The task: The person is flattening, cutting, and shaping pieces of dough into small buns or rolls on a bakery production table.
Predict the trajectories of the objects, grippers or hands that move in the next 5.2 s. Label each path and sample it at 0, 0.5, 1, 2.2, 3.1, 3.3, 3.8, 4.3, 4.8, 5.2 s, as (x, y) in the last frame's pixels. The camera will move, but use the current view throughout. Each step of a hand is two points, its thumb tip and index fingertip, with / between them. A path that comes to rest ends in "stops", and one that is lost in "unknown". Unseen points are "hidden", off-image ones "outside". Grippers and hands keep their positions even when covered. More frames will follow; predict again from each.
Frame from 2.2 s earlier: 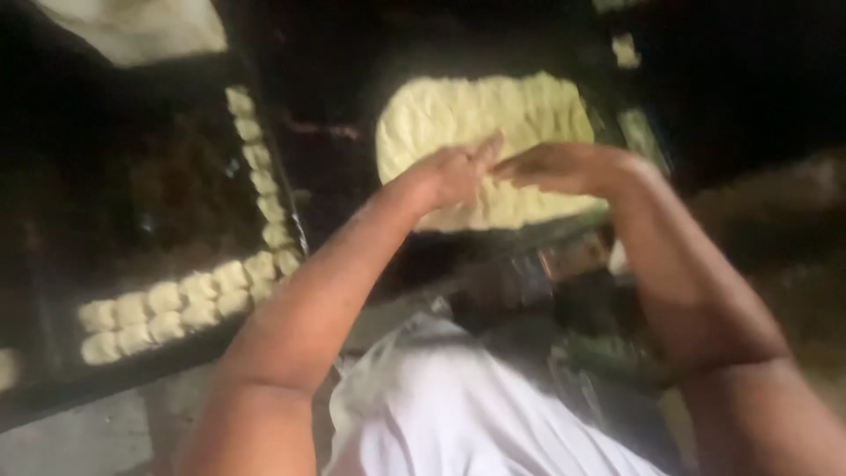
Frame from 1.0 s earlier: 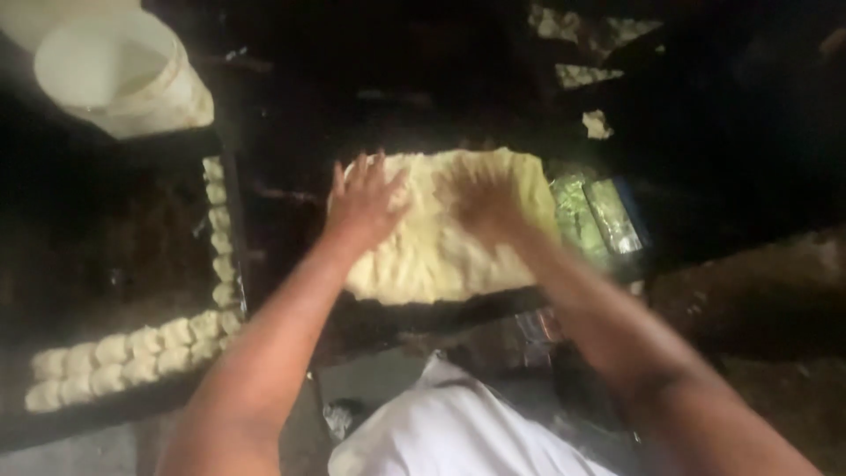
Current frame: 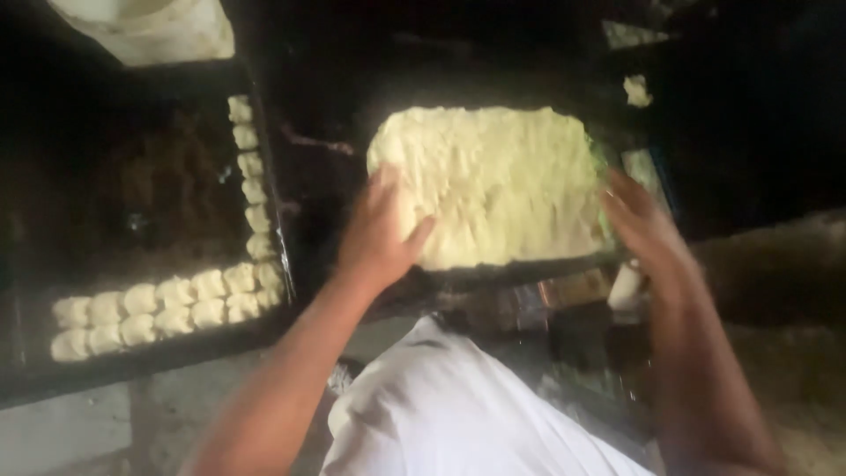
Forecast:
large flat slab of dough: (486, 188) (487, 206) (536, 140) (436, 134) (428, 126) (428, 135) (447, 136) (447, 136) (420, 150) (428, 138)
left hand: (438, 222)/(412, 174) (438, 253)/(383, 219) (376, 97)/(323, 29) (345, 190)/(300, 164) (360, 54)/(344, 16) (419, 87)/(412, 32) (407, 105)/(411, 68) (434, 190)/(440, 149) (407, 254)/(410, 218) (382, 229)/(378, 200)
right hand: (590, 196)/(596, 178) (551, 256)/(584, 215) (696, 112)/(678, 65) (546, 179)/(547, 151) (485, 71)/outside (430, 112)/(429, 54) (519, 81)/(508, 60) (475, 192)/(459, 153) (452, 250)/(434, 216) (435, 218)/(424, 194)

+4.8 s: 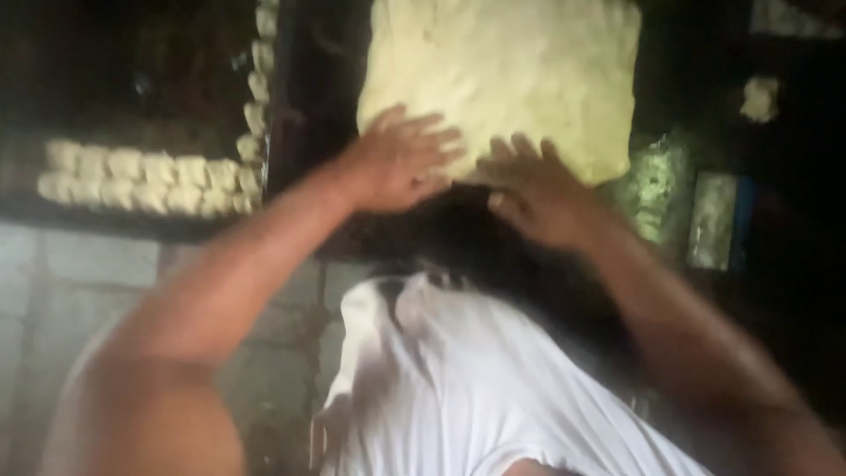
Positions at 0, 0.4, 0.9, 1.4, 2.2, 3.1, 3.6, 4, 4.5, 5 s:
large flat slab of dough: (500, 82) (516, 67) (530, 83) (539, 70) (522, 90) (522, 67) (506, 75) (520, 76) (522, 77) (564, 54)
metal dough scraper with blue handle: (720, 221) (720, 221) (720, 221) (720, 221) (720, 221) (720, 221) (720, 221) (776, 172) (770, 172) (811, 165)
left hand: (450, 196)/(465, 159) (432, 161)/(436, 128) (433, 162)/(422, 118) (433, 152)/(406, 90) outside (477, 80)/(475, 24) (524, 147)/(512, 102) (606, 63)/(588, 36) (576, 2)/outside (507, 123)/(495, 58)
right hand: (500, 207)/(491, 164) (494, 165)/(489, 135) outside (404, 50)/outside (528, 6)/outside (582, 121)/(593, 79) (570, 129)/(557, 108) (711, 206)/(780, 171) (712, 204)/(774, 169) (750, 192)/(834, 145)

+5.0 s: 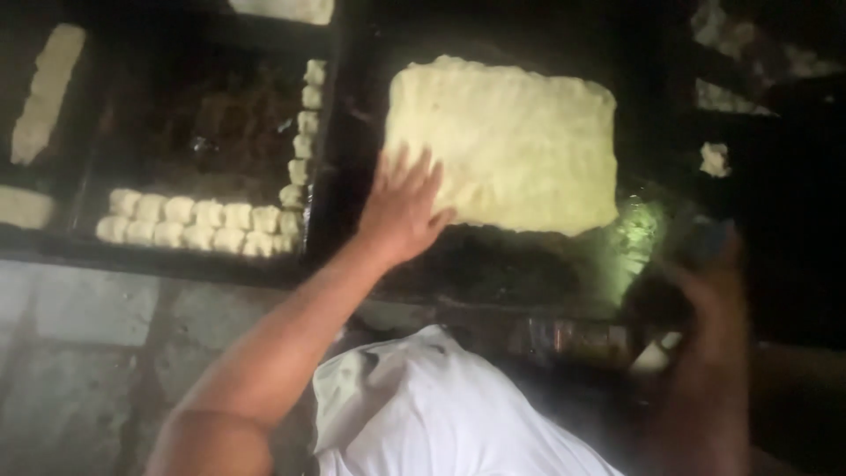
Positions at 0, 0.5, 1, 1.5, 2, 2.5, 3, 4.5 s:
metal dough scraper with blue handle: (701, 241) (459, 204) (447, 200) (351, 59) (370, 96) (385, 211) (382, 89) (427, 71)
left hand: (451, 207)/(440, 156) (249, 283)/(250, 245) (52, 307)/(51, 280) (93, 352)/(84, 342) (213, 371)/(210, 362) (230, 359)/(226, 352) (231, 371)/(227, 366) (238, 362)/(236, 364)
right hand: (660, 261)/(717, 224) (496, 222)/(489, 207) (467, 211)/(490, 189) (397, 67)/outside (414, 107)/(414, 61) (418, 196)/(420, 153) (434, 85)/(439, 30) (469, 81)/(485, 31)

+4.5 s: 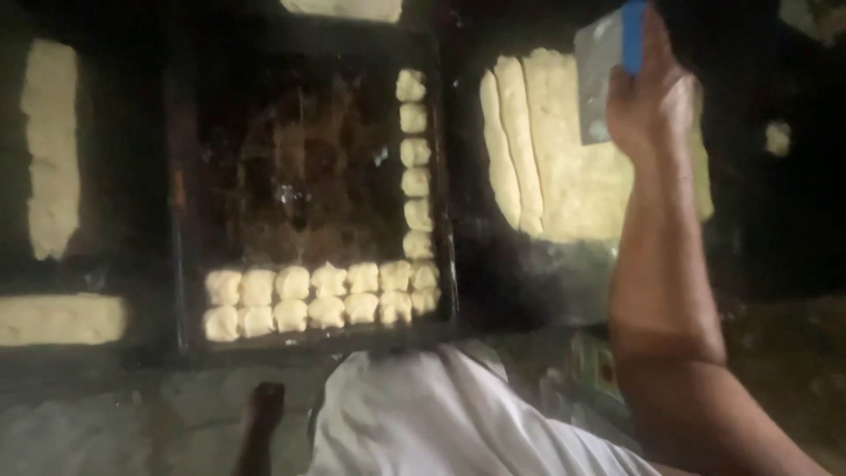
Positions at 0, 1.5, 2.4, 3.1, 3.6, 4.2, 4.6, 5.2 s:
metal dough scraper with blue handle: (608, 73) (624, 128) (620, 155) (633, 185) (614, 47) (625, 192) (624, 211) (651, 48)
left hand: (284, 377)/(280, 378) (298, 371)/(293, 376) (309, 366)/(303, 367) (303, 364)/(298, 365) (310, 366)/(305, 364) (298, 369)/(291, 367) (296, 364)/(291, 364) (303, 369)/(300, 364)
right hand: (628, 79)/(655, 20) (650, 133)/(665, 80) (628, 136)/(626, 103) (656, 175)/(676, 132) (632, 45)/(649, 14) (637, 181)/(647, 145) (636, 208)/(658, 175) (684, 52)/(695, 23)

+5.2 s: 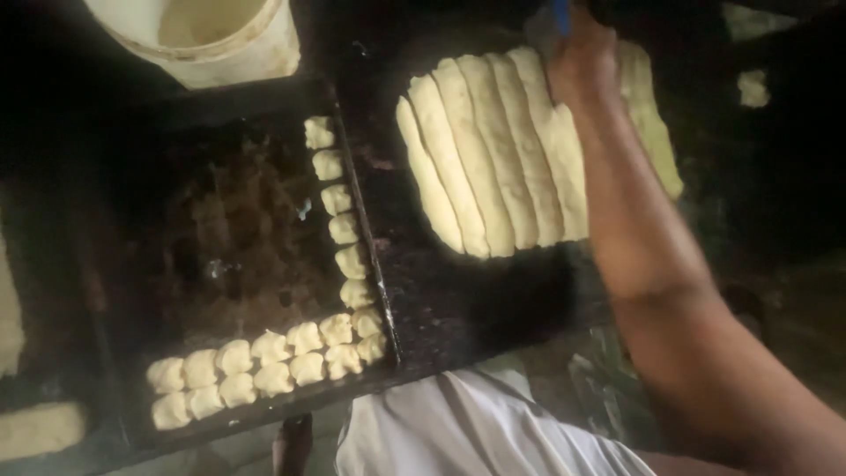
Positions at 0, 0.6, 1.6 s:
metal dough scraper with blue handle: (550, 37) (591, 172) (565, 20)
right hand: (582, 33)/(585, 2) (594, 165)/(586, 133) (584, 42)/(591, 1)

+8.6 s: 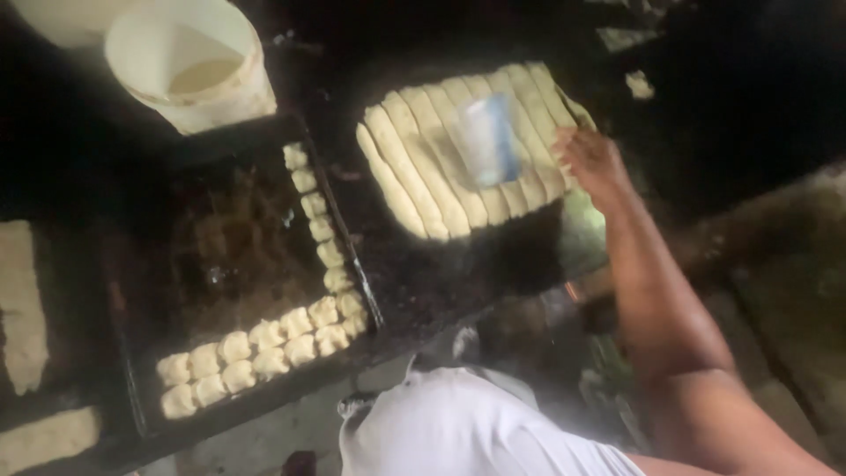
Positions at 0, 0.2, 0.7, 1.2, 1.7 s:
metal dough scraper with blue handle: (486, 140) (471, 148) stops
long strip of dough: (524, 147) (524, 147) (514, 144) (658, 224) (531, 245)
right hand: (570, 136)/(564, 132) (546, 127)/(541, 117) (503, 102)/(498, 82) (715, 214)/(720, 184) (628, 229)/(623, 216)

